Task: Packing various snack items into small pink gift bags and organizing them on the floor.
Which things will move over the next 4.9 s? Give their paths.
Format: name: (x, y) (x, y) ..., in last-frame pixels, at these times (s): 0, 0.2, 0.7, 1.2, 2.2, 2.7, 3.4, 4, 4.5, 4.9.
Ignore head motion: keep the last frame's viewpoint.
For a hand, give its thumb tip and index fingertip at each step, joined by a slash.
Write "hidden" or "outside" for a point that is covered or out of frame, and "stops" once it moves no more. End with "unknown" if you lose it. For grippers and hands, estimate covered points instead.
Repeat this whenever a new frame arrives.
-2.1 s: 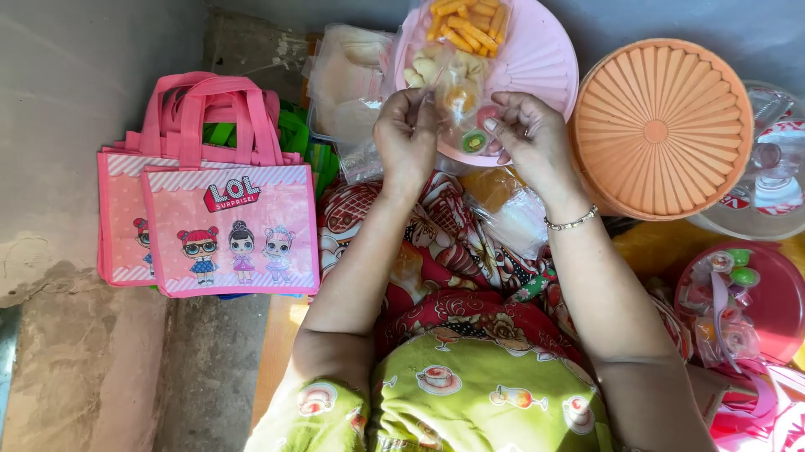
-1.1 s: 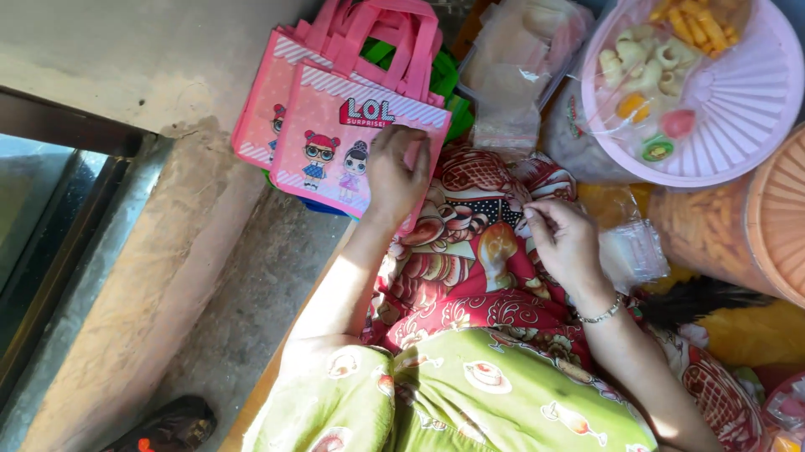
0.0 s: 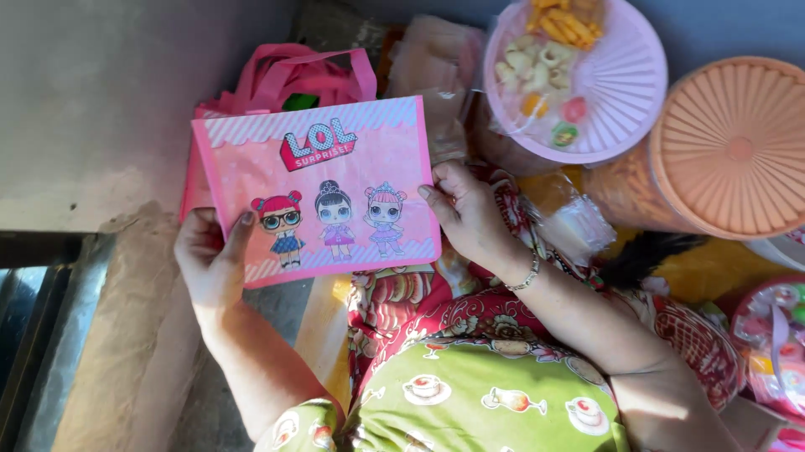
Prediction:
pink LOL Surprise gift bag: (320, 191) (424, 154) outside (793, 187) (773, 188) (741, 180) (721, 174) (737, 176) (739, 175) (698, 166)
dark feather duster: (644, 256) (644, 256) (644, 256) (643, 267) outside outside (789, 203) (710, 228) outside (734, 233)
left hand: (255, 214)/(237, 221) (321, 192)/(309, 188) (748, 96)/(744, 81) (675, 198)/(686, 153) (683, 198)/(662, 162) (654, 188)/(641, 165) (684, 245)/(704, 206) (702, 233)/(686, 212) (702, 252)/(696, 212) (639, 218)/(642, 220)
right hand: (418, 188)/(422, 187) (556, 175)/(566, 167) outside (582, 287)/(584, 281) outside outside outside (789, 396)/(784, 351) outside (760, 424)/(767, 400)

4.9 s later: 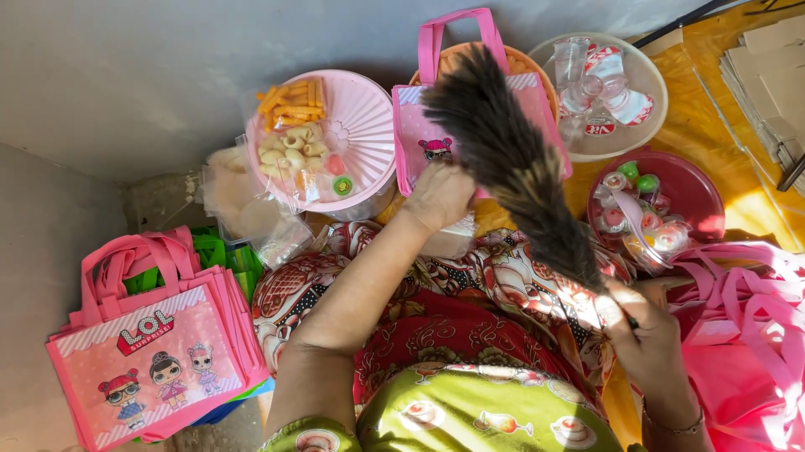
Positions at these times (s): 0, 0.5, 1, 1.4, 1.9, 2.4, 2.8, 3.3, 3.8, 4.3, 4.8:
pink LOL Surprise gift bag: (468, 136) (469, 124) (474, 126) (479, 134) (472, 126) (474, 125) (474, 137) (474, 141) (464, 141) (496, 124) (481, 126)
dark feather duster: (516, 169) (606, 172) (590, 205) (642, 116) (648, 119) (626, 105) (605, 103) (577, 115) (515, 154) (472, 153) (462, 175)
left hand: (459, 196)/(463, 195) (453, 142)/(458, 149) (474, 179)/(481, 170) (467, 184)/(470, 179) (453, 172)/(443, 173) (455, 166)/(447, 173) (506, 203)/(496, 159) (430, 185)/(392, 171) (421, 169)/(424, 155) (444, 198)/(443, 173) (442, 198)/(437, 189)
right hand: (606, 310)/(603, 286) (677, 288)/(684, 270) (650, 288)/(639, 292) (691, 271)/(674, 276) (658, 256)/(649, 232) (645, 238)/(633, 220) (638, 229)/(633, 205) (615, 251)/(626, 231) (582, 272)/(579, 247) (615, 268)/(590, 247) (596, 242)/(569, 221)

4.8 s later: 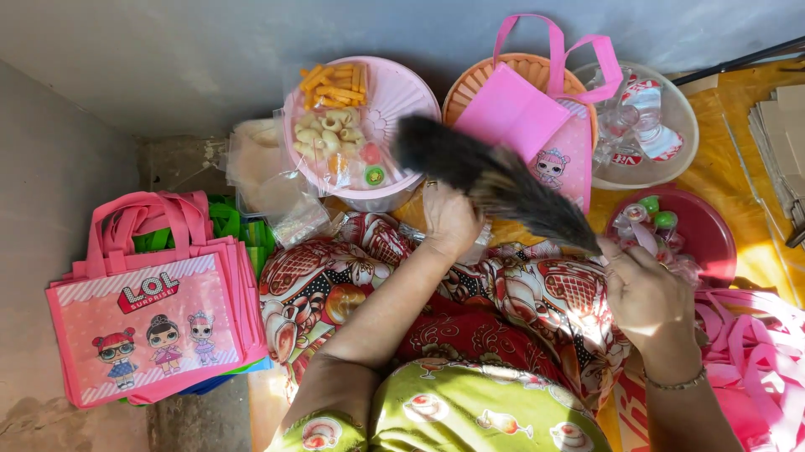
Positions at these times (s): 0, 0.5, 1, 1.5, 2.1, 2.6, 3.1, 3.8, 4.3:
pink LOL Surprise gift bag: (526, 133) (527, 152) (538, 175) (574, 47) (514, 130) (493, 135) (510, 138) (495, 140) (488, 140)
dark feather duster: (497, 180) (668, 138) (665, 141) (714, 147) (518, 149) (526, 117) (633, 105) (682, 145) (678, 157)
left hand: (474, 199)/(470, 189) (479, 148)/(475, 158) (490, 202)/(455, 201) (567, 99)/(546, 90) (492, 229)/(503, 224) (512, 222)/(532, 188) (531, 215)/(533, 178) (485, 235)/(496, 205) (559, 171)/(524, 137)
right hand: (623, 266)/(600, 241) (693, 280)/(698, 257) (684, 292)/(690, 270) (710, 294)/(717, 274) (616, 281)/(602, 258) (604, 241)/(600, 210) (651, 236)/(650, 204) (674, 271)/(671, 255) (673, 294)/(658, 281)

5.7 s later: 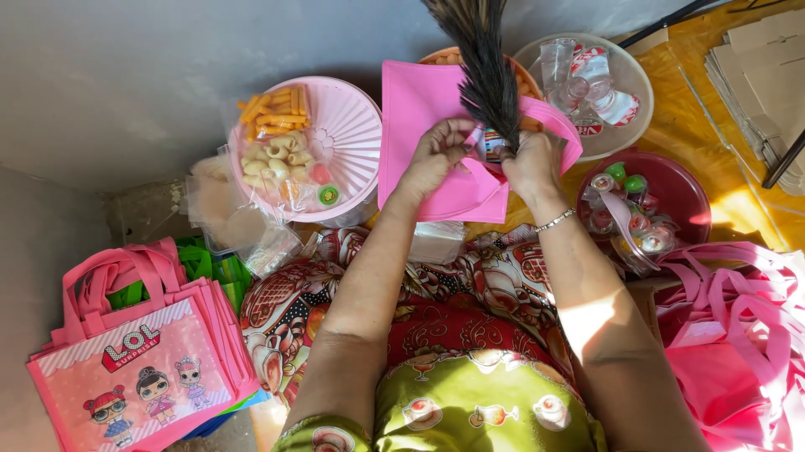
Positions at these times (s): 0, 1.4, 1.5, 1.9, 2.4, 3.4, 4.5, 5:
pink LOL Surprise gift bag: (443, 141) (443, 123) (426, 104) (435, 197) (560, 131) (468, 77) (540, 124) (409, 122)
dark feather duster: (481, 56) (557, 226) (562, 199) (562, 226) (562, 260) (470, 211) (516, 254) (511, 224)
left hand: (472, 148)/(475, 123) (418, 106)/(446, 63) (454, 137)/(502, 99) (572, 274)/(577, 277) (519, 275)/(556, 264) (447, 139)/(412, 104) (509, 217)/(539, 185) (412, 157)/(443, 125)
right hand: (498, 150)/(503, 150) (659, 334)/(658, 332) (631, 308)/(645, 337) (554, 281)/(560, 289) (562, 280)/(554, 285) (516, 295)/(532, 310) (527, 285)/(524, 292) (561, 307)/(566, 311)

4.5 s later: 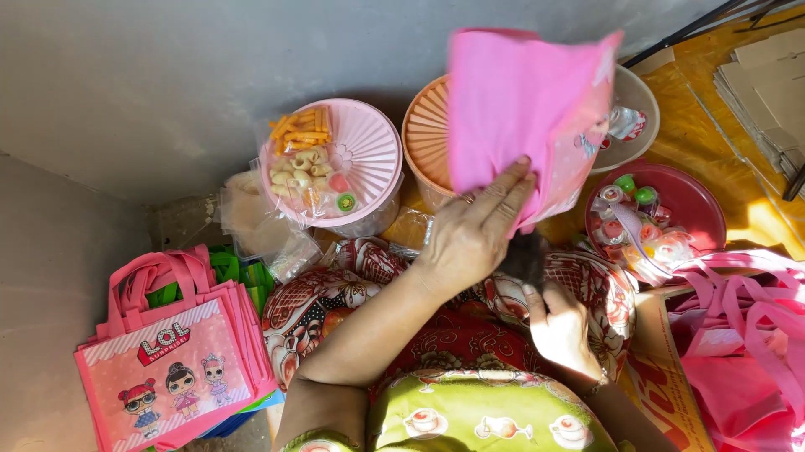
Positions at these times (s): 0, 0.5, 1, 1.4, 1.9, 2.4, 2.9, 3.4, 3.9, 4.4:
pink LOL Surprise gift bag: (531, 126) (417, 127) (436, 143) (445, 179) (444, 194) (473, 173) (477, 168) (489, 159) (481, 126) (498, 134)
dark feather duster: (523, 257) (518, 229) (754, 170) (564, 153) (607, 145) (608, 259) (562, 235) stops
left hand: (506, 209)/(532, 180) (420, 158)/(447, 129) (375, 139)/(389, 110) (380, 189)/(393, 157) (380, 205)/(395, 190) (402, 125)/(379, 165) (415, 126)/(401, 163) (416, 122)/(411, 153) (386, 99)/(385, 132) (414, 125)/(436, 108)
right hand: (535, 288)/(532, 296) (569, 309)/(574, 314) (734, 310)/(728, 314) (578, 261)/(575, 282) (609, 251)/(610, 248) (671, 325)/(681, 335) (584, 261)/(593, 240) (474, 199)/(496, 185) (564, 257)/(565, 205) (521, 256)/(545, 212)

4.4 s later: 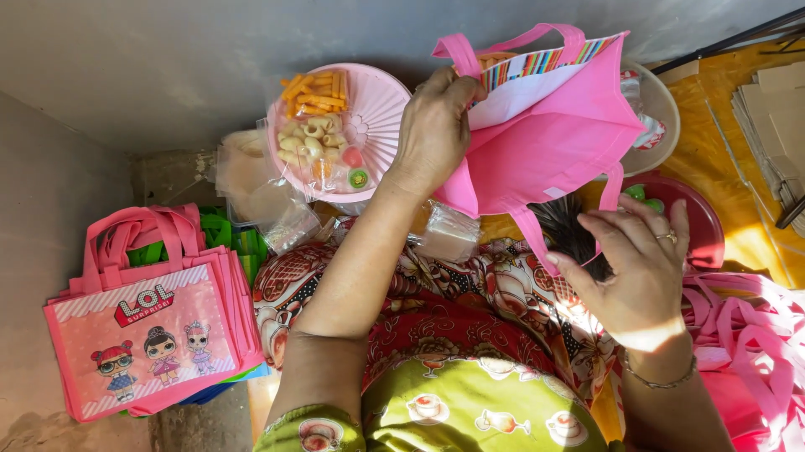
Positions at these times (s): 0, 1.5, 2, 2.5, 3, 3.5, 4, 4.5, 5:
pink LOL Surprise gift bag: (541, 132) (537, 96) (537, 89) (537, 101) (524, 107) (506, 83) (503, 81) (511, 79) (500, 98)
clear plastic water cup: hidden hidden hidden (664, 114) (505, 97) (500, 84) (496, 74) (485, 73) hidden
left hand: (451, 110)/(479, 94) (462, 146)/(475, 51) (465, 139)/(475, 46) (471, 141)/(473, 48) (459, 133)/(460, 38) (452, 112)/(466, 28) (432, 134)/(447, 28) (430, 139)/(428, 33) (447, 136)/(450, 37)
right hand: (547, 262)/(578, 220) (597, 149)/(610, 131) (595, 145)/(605, 138) (682, 97)/(686, 98) (500, 109)/(515, 61) (495, 106)/(502, 63) (493, 85)/(518, 70) (516, 160)/(540, 170) (427, 252)/(428, 255)

